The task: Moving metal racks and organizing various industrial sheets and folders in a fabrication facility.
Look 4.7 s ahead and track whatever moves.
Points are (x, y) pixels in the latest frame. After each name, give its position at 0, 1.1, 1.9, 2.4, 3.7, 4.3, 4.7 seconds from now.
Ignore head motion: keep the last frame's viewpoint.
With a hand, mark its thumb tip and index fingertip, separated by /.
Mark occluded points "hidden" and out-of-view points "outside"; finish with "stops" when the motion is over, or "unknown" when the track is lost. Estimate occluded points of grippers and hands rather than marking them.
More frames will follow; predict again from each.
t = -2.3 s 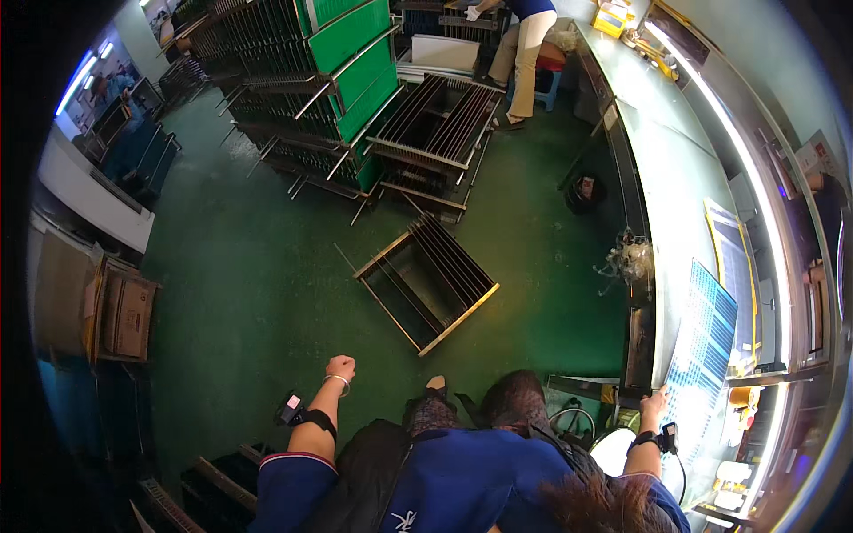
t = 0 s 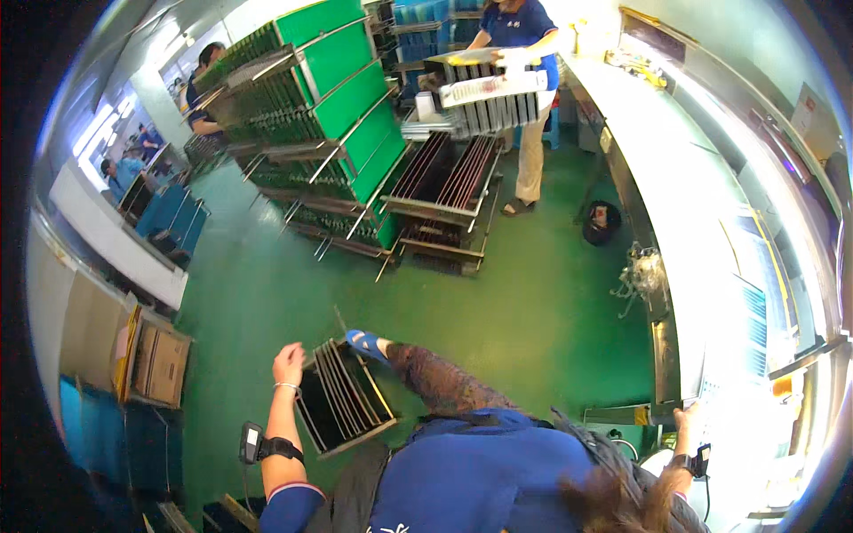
slotted metal rack of black panels: (488, 101) (488, 101) (449, 131) (446, 141) (456, 196) (467, 248) (471, 251)
yellow-edged plastic folder marked 4734: (488, 57) (488, 57) (446, 107) (445, 113) (448, 164) (463, 200) (463, 199)
blue-green coated panel: (740, 353) (733, 291) (733, 291) hidden hidden hidden hidden
clear film with black grid pattern: (740, 353) (733, 291) (733, 291) hidden hidden hidden hidden
left hand: (298, 349)/(300, 348) (382, 169)/(384, 172) (390, 133)/(400, 147) (387, 156)/(395, 162) (392, 203)/(404, 207) unknown
right hand: (676, 412)/(694, 406) (517, 140)/(516, 134) (516, 124)/(514, 140) (497, 138)/(490, 145) (541, 190)/(538, 199) (510, 200)/(510, 208) (503, 194)/(502, 205)

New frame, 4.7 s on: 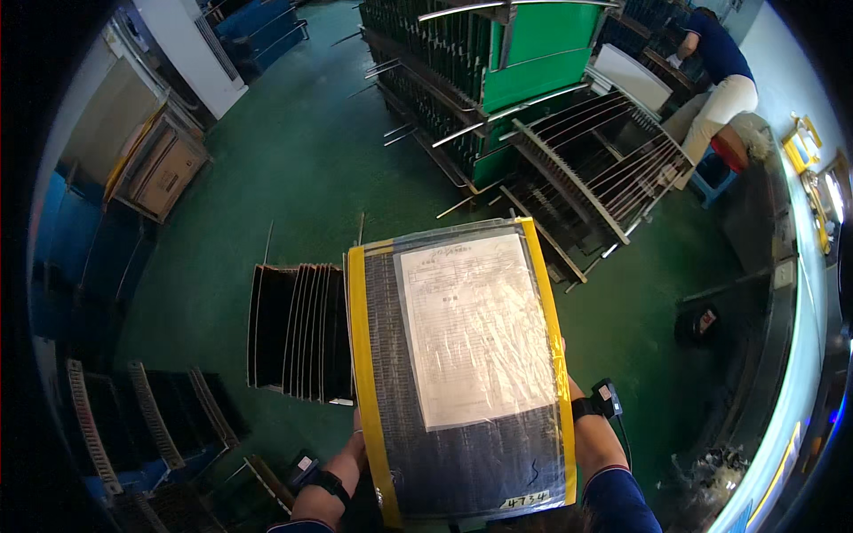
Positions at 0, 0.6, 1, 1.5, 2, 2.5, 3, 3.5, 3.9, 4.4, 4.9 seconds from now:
slotted metal rack of black panels: (457, 376) (460, 375) (467, 324) stops
yellow-edged plastic folder marked 4734: (461, 373) (456, 360) (435, 356) (710, 425) hidden hidden hidden hidden hidden hidden hidden
right hand: (551, 341)/(542, 342) (551, 341)/(535, 347) (502, 393)/(519, 382) (721, 416)/(727, 396) unknown

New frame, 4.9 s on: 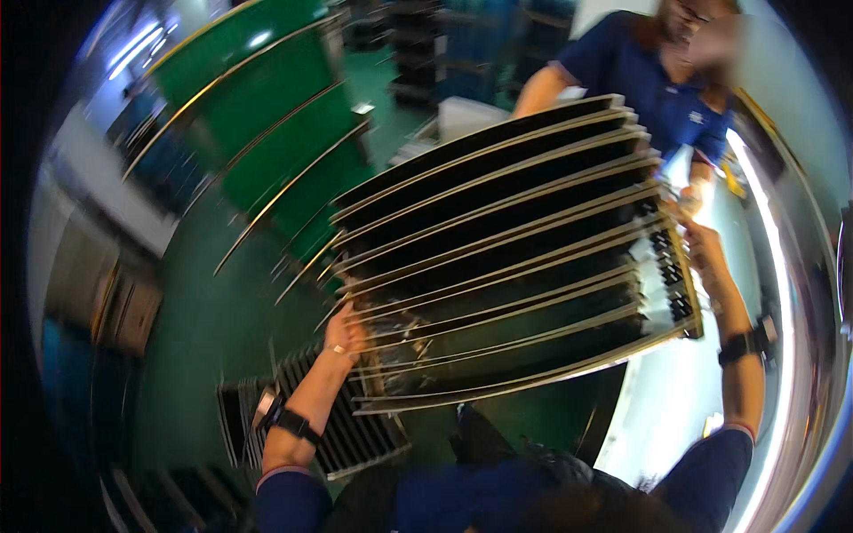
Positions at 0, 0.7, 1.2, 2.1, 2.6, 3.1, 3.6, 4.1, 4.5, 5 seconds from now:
slotted metal rack of black panels: (513, 260) (461, 294) (447, 320) (411, 315) (414, 319) (410, 326) (405, 314) (412, 309) stops
left hand: (349, 300)/(348, 321) (310, 330)/(323, 336) (311, 324)/(316, 328) (344, 213)/(349, 231) (297, 328)/(302, 335) (349, 377)/(363, 383) (355, 390)/(359, 394) (331, 417)/(334, 420) (341, 388)/(343, 389) (446, 415)/(449, 417)
right hand: (685, 218)/(688, 236) (603, 285)/(601, 294) (585, 346)/(579, 358) (484, 429)/(472, 433) (458, 426)/(444, 429) (427, 401)/(410, 402) (440, 394)/(423, 396) (498, 446)/(496, 444) (463, 467)/(463, 468) (440, 522)/(442, 519)

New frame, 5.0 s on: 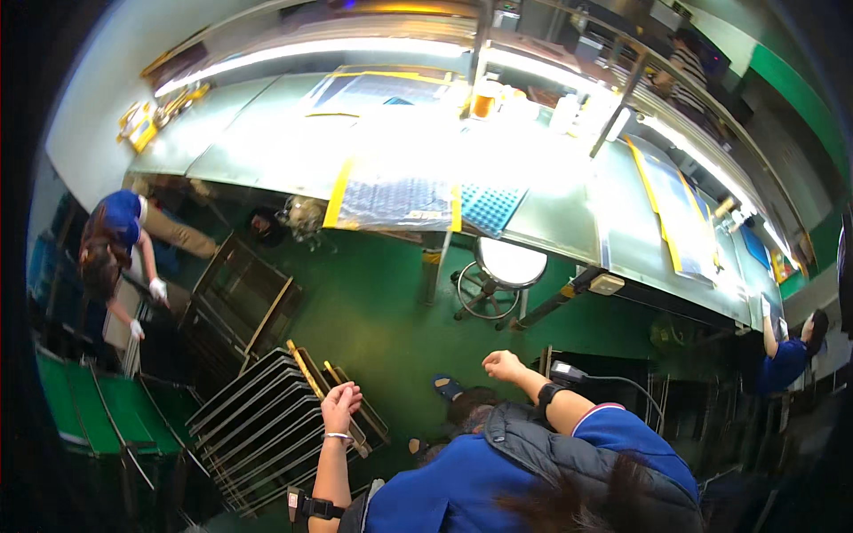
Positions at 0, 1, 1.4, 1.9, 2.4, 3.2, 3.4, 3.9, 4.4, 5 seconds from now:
yellow-edged plastic folder marked 4734: (397, 191) (378, 158) (243, 407) (252, 458) (276, 361) stops
blue-green coated panel: (488, 203) (464, 171) (437, 163) (432, 170) (434, 171) (406, 216) (397, 226) (288, 249) (393, 130) (337, 203)
clear film with black grid pattern: (488, 203) (464, 171) (437, 163) (433, 170) (432, 175) (426, 173) (406, 196) (465, 173) (467, 180) (467, 180)
left hand: (348, 388)/(353, 385) (324, 219)/(328, 219) (308, 489)/(305, 489) (296, 446)/(306, 442) (415, 256)/(433, 257) (368, 248)/(369, 245) (346, 262)/(339, 248) (251, 351)/(225, 334) (323, 213)/(315, 199) (317, 272)/(307, 248)
right hand: (487, 366)/(485, 365) (503, 220)/(494, 229) (494, 216)/(488, 225) (479, 231)/(475, 241) (441, 258)/(452, 218) (428, 217)/(426, 229) (461, 189)/(448, 187) (559, 163)/(556, 167) (500, 114)/(488, 115) (379, 279)/(351, 264)

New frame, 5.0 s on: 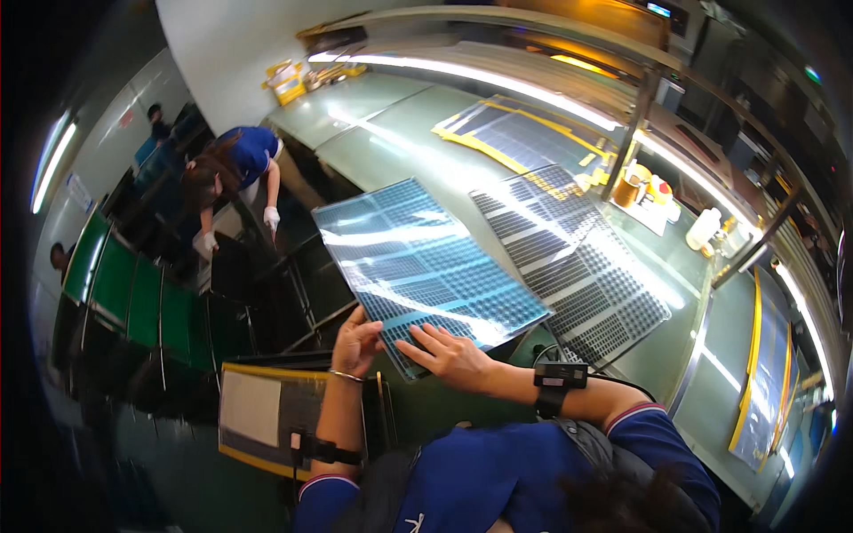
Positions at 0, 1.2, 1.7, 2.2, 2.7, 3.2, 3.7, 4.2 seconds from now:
blue-green coated panel: (424, 270) (385, 329) (348, 306) (550, 176) hidden outside outside outside
clear film with black grid pattern: (570, 264) (570, 264) (570, 264) (570, 264) (570, 264) (594, 263) (586, 254) (585, 252)
clear film with black grid pattern: (424, 270) (521, 230) (572, 264) (584, 284) (601, 316) (617, 295) (613, 285) (613, 284)
left hand: (379, 328)/(381, 300) (307, 356)/(307, 336) (245, 378)/(244, 354) (357, 204)/(357, 178) (652, 342)/(668, 317) (578, 354)/(598, 332) (571, 347)/(587, 324) (578, 343)/(588, 320)
right hand: (427, 363)/(405, 342) (615, 233)/(616, 235) (656, 273)/(656, 271) (770, 235)/(728, 210) unknown

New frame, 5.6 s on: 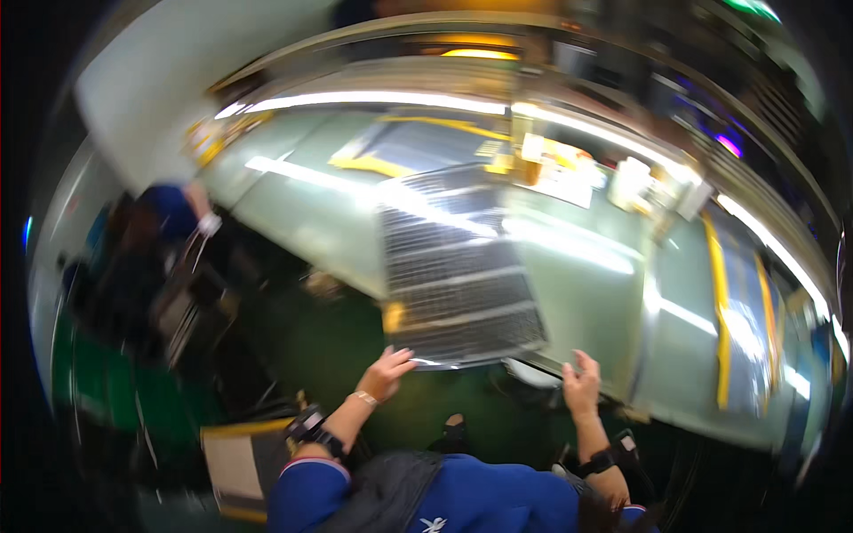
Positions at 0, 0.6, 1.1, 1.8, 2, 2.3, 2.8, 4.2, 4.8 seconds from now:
clear film with black grid pattern: (457, 273) (438, 275) (442, 284) (428, 252) (437, 244) (417, 237) (421, 235) (431, 245) (430, 274)
clear film with black grid pattern: (457, 266) (426, 268) (438, 273) (419, 241) (431, 234) (413, 226) (416, 222) (424, 215) (429, 198)
left hand: (398, 369)/(414, 363) (462, 351)/(467, 350) (451, 368)/(457, 368) (437, 345)/(440, 346) (444, 299)/(442, 303) (447, 300)/(449, 306) (454, 304)/(458, 302) (467, 285)/(471, 285) (478, 265)/(479, 261)
right hand: (569, 366)/(579, 353) (507, 341)/(529, 322) (509, 314)/(529, 294) (487, 277)/(486, 257) (499, 270)/(498, 263) (474, 294)/(473, 283) (488, 292)/(489, 291) (500, 277)/(497, 280) (501, 269)/(496, 271)

